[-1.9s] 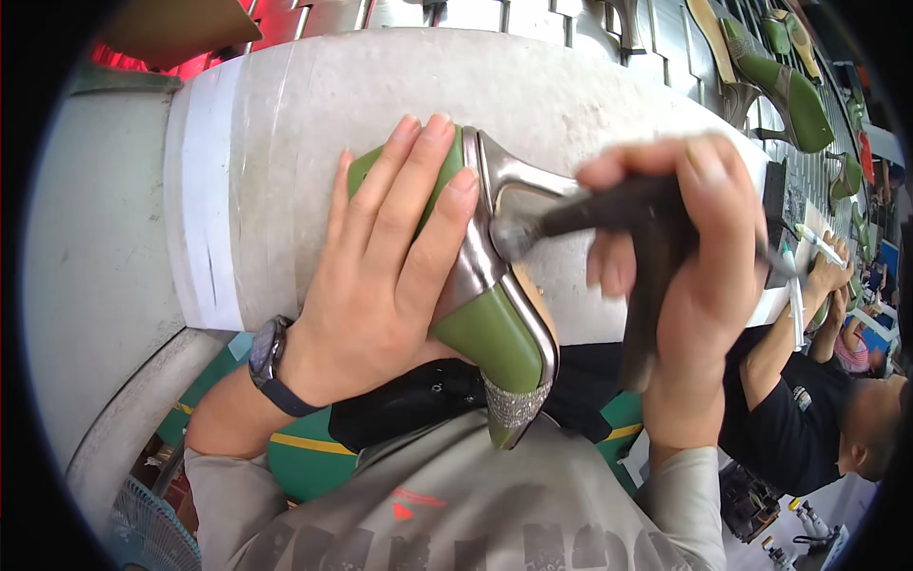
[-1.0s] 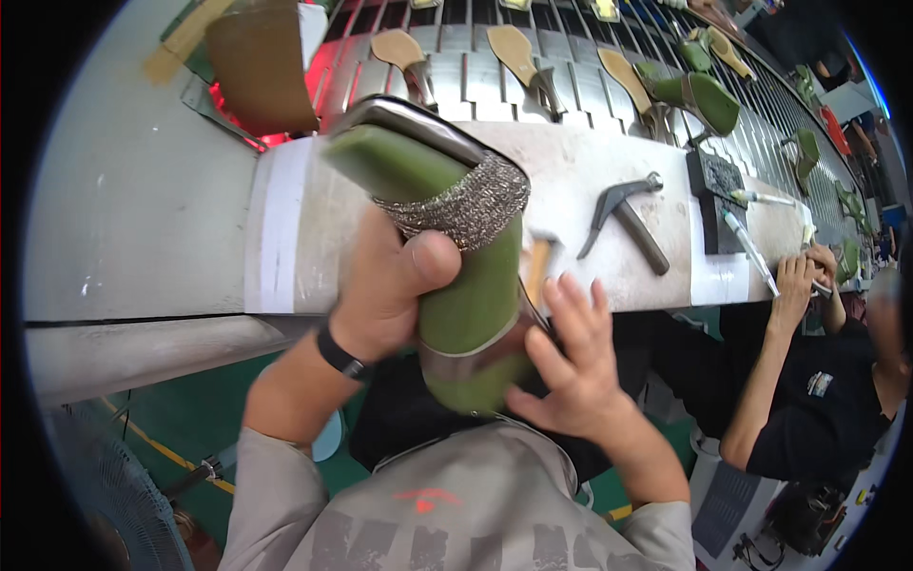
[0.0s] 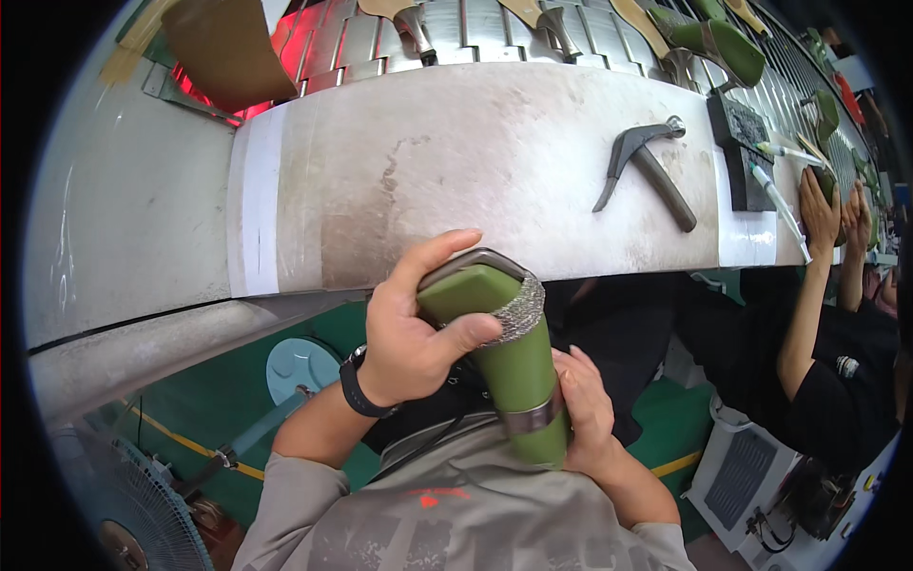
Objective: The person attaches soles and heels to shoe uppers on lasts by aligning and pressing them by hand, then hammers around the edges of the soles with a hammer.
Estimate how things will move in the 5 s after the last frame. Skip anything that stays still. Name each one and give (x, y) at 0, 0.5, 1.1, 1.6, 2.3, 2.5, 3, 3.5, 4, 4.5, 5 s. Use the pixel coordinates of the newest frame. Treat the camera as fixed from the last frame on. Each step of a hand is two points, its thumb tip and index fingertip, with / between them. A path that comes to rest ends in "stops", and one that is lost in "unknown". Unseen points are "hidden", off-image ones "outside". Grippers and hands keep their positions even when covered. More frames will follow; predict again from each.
heeled shoe on green last: (514, 357) (517, 345) outside outside stops
shoe upper on green last: hidden hidden outside outside outside outside (462, 71) (348, 129) (342, 142) (341, 142) (384, 127)
tan sole with metallic heel: (646, 36) (646, 36) (646, 36) (646, 15) outside outside (647, 35) (488, 115) (439, 141) (477, 149) (524, 316)
left hand: (498, 328)/(470, 232) (521, 318)/(495, 207) (476, 253)/(475, 214) (462, 261)/(459, 226) (440, 284)/(438, 256) (444, 283)/(443, 253) (431, 195)/(410, 141) (324, 105)/(344, 65) (295, 95)/(348, 70) (279, 91)/(347, 63) (344, 144)/(405, 70)
right hand: (523, 415)/(558, 369) (525, 414)/(573, 350) outside (664, 52)/(670, 51) outside outside (590, 53)/(512, 87) (488, 99)/(524, 90) (496, 152)/(469, 212) (506, 224)/(510, 206) (520, 336)/(512, 314)

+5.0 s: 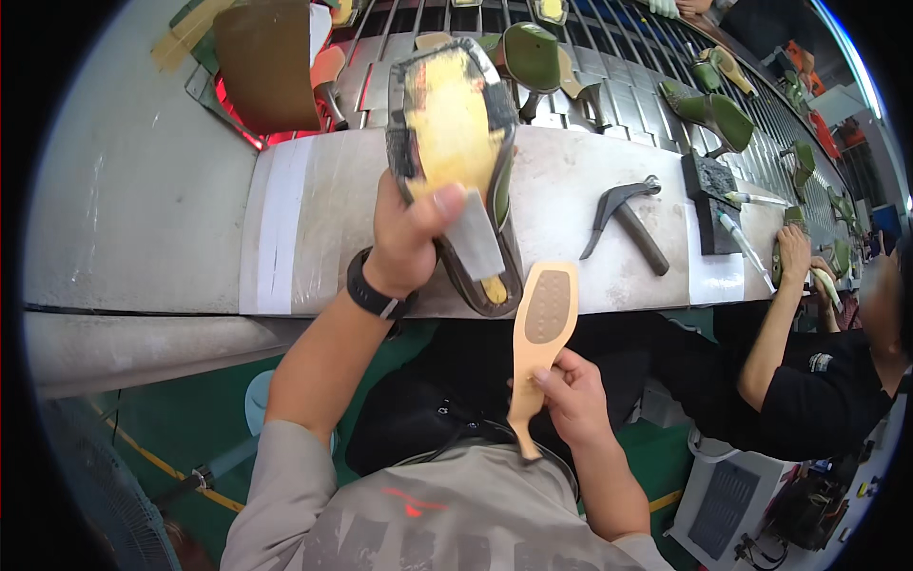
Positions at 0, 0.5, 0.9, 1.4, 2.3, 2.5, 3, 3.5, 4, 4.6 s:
shoe upper on green last: (459, 171) (490, 233) (462, 263) (465, 270) (506, 294) (593, 237) (462, 326) (442, 227) (564, 223) (459, 309)
tan sole with metallic heel: (539, 350) (543, 370) (529, 345) (532, 349) (583, 327) (592, 346) (535, 403) (535, 267) (620, 245) (541, 259)
left hand: (448, 179)/(474, 126) (510, 231)/(529, 113) (541, 422)/(557, 192) (547, 426)/(573, 209) (603, 366)/(611, 181) (562, 251)/(615, 191) (529, 342)/(540, 282) outside/(554, 69) (605, 332)/(611, 159) (508, 419)/(554, 203)
right hand: (536, 367)/(526, 348) (530, 394)/(495, 364) (525, 375)/(496, 379) (529, 382)/(497, 376) (605, 354)/(553, 349) (604, 361)/(554, 358) (512, 427)/(518, 440) (527, 325)/(497, 319) (609, 292)/(559, 299) (538, 353)/(537, 342)

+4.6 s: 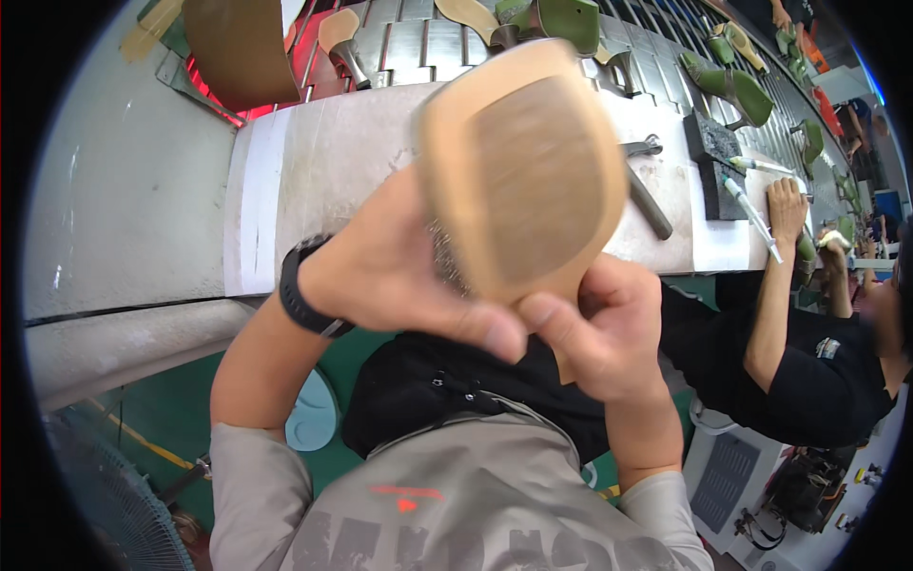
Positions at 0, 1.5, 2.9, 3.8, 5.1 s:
shoe upper on green last: (445, 250) (553, 183) (469, 227) (466, 231) (484, 220)
tan sole with metallic heel: (528, 200) (563, 233) (497, 233) (498, 226) (532, 215)
left hand: (495, 364)/(538, 143) (476, 180)/(499, 177) (480, 112)/(533, 174) (491, 123)/(533, 174) (537, 86)/(543, 110)
right hand: (527, 297)/(528, 288) (611, 230)/(549, 205) (519, 247)/(473, 251) (514, 233)/(474, 242) (510, 158)/(525, 163)

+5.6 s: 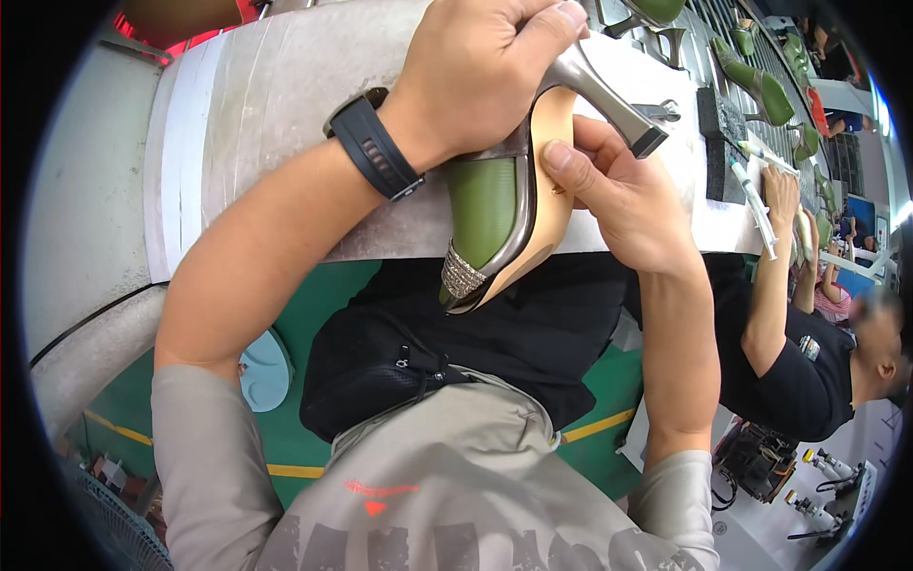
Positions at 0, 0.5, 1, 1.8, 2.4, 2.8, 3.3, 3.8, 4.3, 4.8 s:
black cobbler's hammer: (656, 113) (656, 113) (656, 113) (656, 113) (656, 113) (656, 113) (656, 113) (656, 113) (644, 208) (581, 243)
shoe upper on green last: (485, 193) (490, 192) (416, 98) (389, 146) (441, 116) (426, 133) (479, 137) (488, 126) (483, 128) (491, 131)
tan sole with metallic heel: (551, 186) (549, 186) (435, 139) (374, 224) (426, 174) (430, 219) (477, 187) (496, 184) (495, 174) (491, 180)
left hand: (578, 18)/(573, 38) outside/(574, 18) (391, 187)/(332, 75) (404, 234)/(380, 150) (400, 220)/(432, 98) (420, 227)/(453, 128) (457, 206)/(475, 84) (463, 179)/(482, 80) (496, 110)/(479, 81) (485, 111)/(479, 86)
right hand: (544, 143)/(525, 114) (528, 133)/(527, 110) (460, 157)/(479, 74) (422, 200)/(423, 130) (459, 172)/(443, 67) (488, 195)/(471, 106) (514, 179)/(525, 60) (520, 139)/(552, 56) (604, 168)/(619, 134) (516, 246)/(555, 191)

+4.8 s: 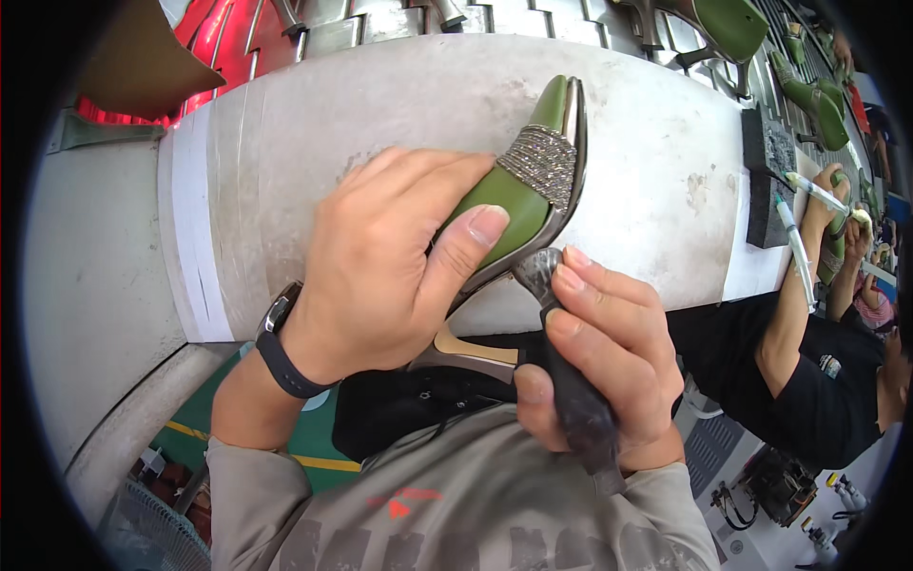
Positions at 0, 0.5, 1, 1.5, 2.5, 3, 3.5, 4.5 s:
black cobbler's hammer: (573, 378) (523, 405) (512, 449) (657, 329) (674, 294) (674, 261) (716, 135) (694, 139)
shoe upper on green last: (492, 221) (498, 217) (501, 235) (544, 213) (538, 216) (536, 219) (541, 219) (493, 157)
tan sole with metallic heel: (492, 283) (461, 309) (499, 284) (572, 219) (571, 210) (561, 208) (563, 207) (528, 173)
left hand: (482, 205)/(479, 157) (477, 201)/(478, 156) (485, 208)/(498, 167) (534, 245)/(595, 90) (514, 255)/(568, 98) (512, 263)/(565, 102) (515, 270)/(565, 102) (509, 237)/(532, 60)
right hand: (517, 352)/(555, 313) (477, 361)/(499, 330) (454, 390)/(464, 358) (633, 313)/(634, 256) (627, 295)/(633, 232) (636, 260)/(632, 210) (675, 117)/(649, 100) (664, 88)/(646, 86)

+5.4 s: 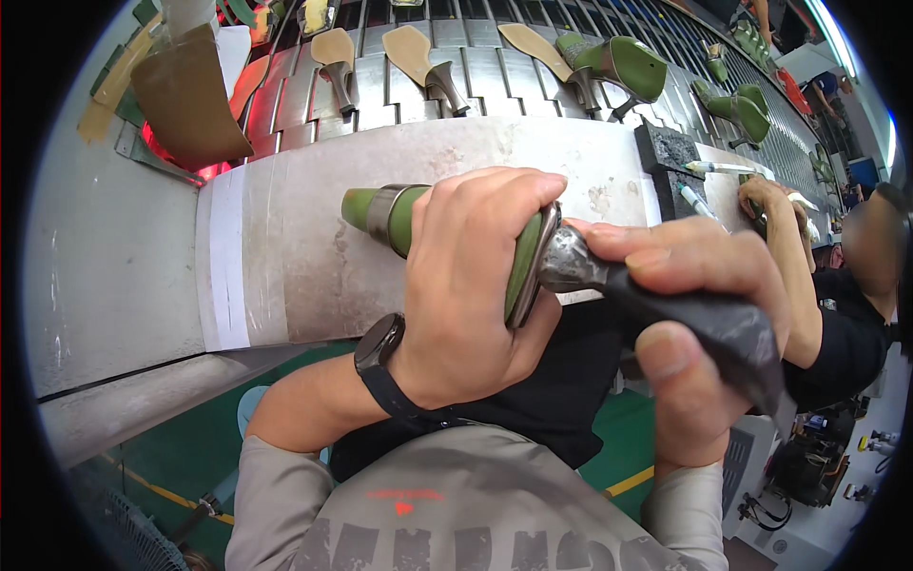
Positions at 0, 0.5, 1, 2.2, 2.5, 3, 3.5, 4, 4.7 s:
black cobbler's hammer: (678, 314) (531, 411) (544, 356) (515, 385) (512, 354) (518, 397) (531, 306) (529, 268) (529, 271)
shoe upper on green last: (442, 228) (395, 254) (395, 260) (389, 258) (391, 256) (392, 276) (386, 285) (391, 287) (398, 277)
tan sole with metallic heel: (539, 271) (441, 251) (440, 254) (428, 246) (428, 241) (435, 266) (434, 279) (437, 280) (433, 269)
left hand: (516, 260)/(547, 172) (471, 324)/(419, 271) (459, 321)/(425, 283) (434, 306)/(427, 284) (436, 310)/(429, 289) (438, 344)/(420, 322) (424, 352)/(415, 345) (433, 356)/(427, 348) (397, 298)/(399, 253)
right hand: (650, 377)/(655, 258) (486, 406)/(489, 369) (517, 373)/(518, 329) (483, 396)/(484, 355) (486, 364)/(490, 319) (487, 412)/(474, 373) (521, 307)/(498, 296) (502, 299)/(482, 281) (509, 259)/(491, 267)

